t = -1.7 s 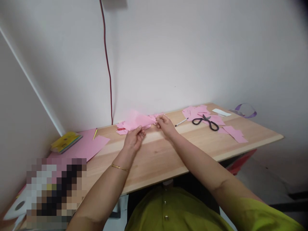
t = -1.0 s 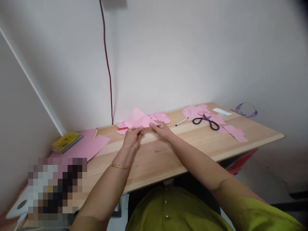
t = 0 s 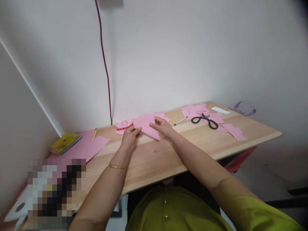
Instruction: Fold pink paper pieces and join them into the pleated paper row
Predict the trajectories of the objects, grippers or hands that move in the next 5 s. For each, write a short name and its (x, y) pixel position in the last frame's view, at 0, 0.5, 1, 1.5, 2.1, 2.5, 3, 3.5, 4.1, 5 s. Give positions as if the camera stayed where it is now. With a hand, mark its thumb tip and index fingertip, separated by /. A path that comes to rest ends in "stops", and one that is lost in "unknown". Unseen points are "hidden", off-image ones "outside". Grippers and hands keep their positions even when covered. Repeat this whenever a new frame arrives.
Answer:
pink paper piece: (147, 126) (148, 127) (147, 128) (147, 130) (147, 131) (148, 132) (150, 133) (153, 144) (160, 135) (144, 123)
left hand: (143, 127)/(139, 129) (142, 126)/(140, 130) (141, 125)/(139, 131) (140, 125)/(139, 129) (142, 126)/(140, 129) (145, 128)/(142, 131) (145, 130)/(143, 133) (152, 136)/(148, 141) (148, 140)/(146, 146) (144, 128)/(141, 129)
right hand: (150, 125)/(151, 124) (151, 124)/(154, 126) (152, 125)/(155, 126) (150, 128)/(148, 126) (149, 130)/(147, 128) (149, 130)/(148, 129) (155, 119)/(155, 122) (151, 133)/(151, 133) (158, 123)/(162, 124) (153, 123)/(152, 124)

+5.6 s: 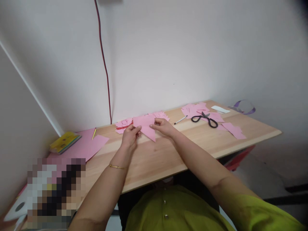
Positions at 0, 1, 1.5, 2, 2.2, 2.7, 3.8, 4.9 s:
pink paper piece: (146, 126) (148, 124) (154, 143) (157, 144) (158, 144) (157, 145) (151, 145) (154, 141)
left hand: (142, 126)/(138, 127) (140, 127)/(140, 129) (141, 145)/(146, 147) (153, 145)/(156, 140) (151, 147)/(153, 147) (149, 149)/(148, 154) (148, 159)/(149, 147) (148, 144)/(146, 147)
right hand: (150, 127)/(151, 126) (156, 124)/(155, 123) (165, 139)/(160, 141) unknown

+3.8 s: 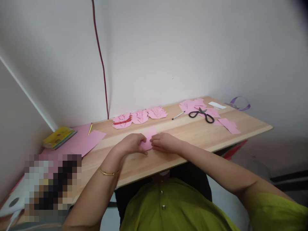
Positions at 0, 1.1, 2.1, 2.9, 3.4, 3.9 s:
pink paper piece: (149, 139) (152, 135) stops
left hand: (146, 153)/(147, 142) (146, 138)/(144, 141) (145, 139)/(142, 141) (146, 140)/(142, 143) (145, 141)/(144, 142) (146, 140)/(147, 125)
right hand: (154, 148)/(152, 148) (158, 138)/(159, 137) (159, 135)/(166, 137) (160, 136)/(166, 136) (160, 137)/(165, 136) (160, 137)/(160, 132)

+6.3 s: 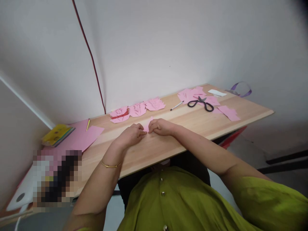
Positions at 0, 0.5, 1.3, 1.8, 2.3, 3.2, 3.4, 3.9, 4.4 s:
left hand: (144, 135)/(147, 135) (141, 137)/(144, 135) (140, 138)/(142, 140) (145, 140)/(145, 142) (144, 139)/(143, 143) (142, 127)/(143, 128) (140, 123)/(141, 124) (144, 124)/(141, 127) (141, 123)/(136, 126)
right hand: (153, 130)/(149, 134) (157, 128)/(153, 133) (164, 123)/(163, 128) (151, 129)/(152, 124) (161, 122)/(160, 120) (152, 125)/(151, 127) (153, 121)/(152, 121) stops

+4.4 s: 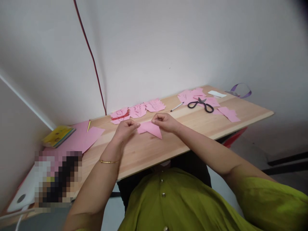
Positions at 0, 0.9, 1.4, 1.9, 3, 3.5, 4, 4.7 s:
pink paper piece: (149, 128) (148, 131) (148, 131) (151, 135) (147, 130) (148, 128) (143, 128) (142, 125)
left hand: (141, 124)/(136, 127) (137, 122)/(136, 126) (138, 120)/(137, 124) (145, 126)/(144, 128) (140, 123)/(136, 126) (137, 121)/(135, 124) (129, 115)/(130, 118) (152, 140)/(150, 128)
right hand: (153, 122)/(154, 123) (152, 127)/(155, 128) (153, 128)/(155, 128) (148, 128)/(149, 129) (151, 124)/(153, 126) (153, 121)/(152, 122) (156, 117)/(154, 121) (171, 104)/(170, 103)

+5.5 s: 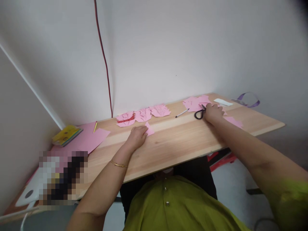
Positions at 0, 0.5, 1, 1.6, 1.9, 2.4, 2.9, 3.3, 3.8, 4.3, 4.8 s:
pink paper piece: (148, 130) (148, 130) (146, 132) (144, 134) (144, 135) (144, 135) (145, 136) (144, 136) stops
black-handled scissors: (205, 112) (185, 104) (155, 120) (161, 121) (161, 120) (157, 126) (157, 128) (157, 129) (155, 131) (155, 133) (151, 134)
right hand: (206, 111)/(208, 107) (177, 106)/(175, 106) (151, 119)/(149, 124) (156, 116)/(158, 126) (158, 120)/(162, 123) (155, 128)/(159, 128) (155, 131)/(156, 129) (162, 134)/(155, 132) (161, 135)/(152, 135) (162, 137)/(151, 136) (158, 138)/(148, 139)

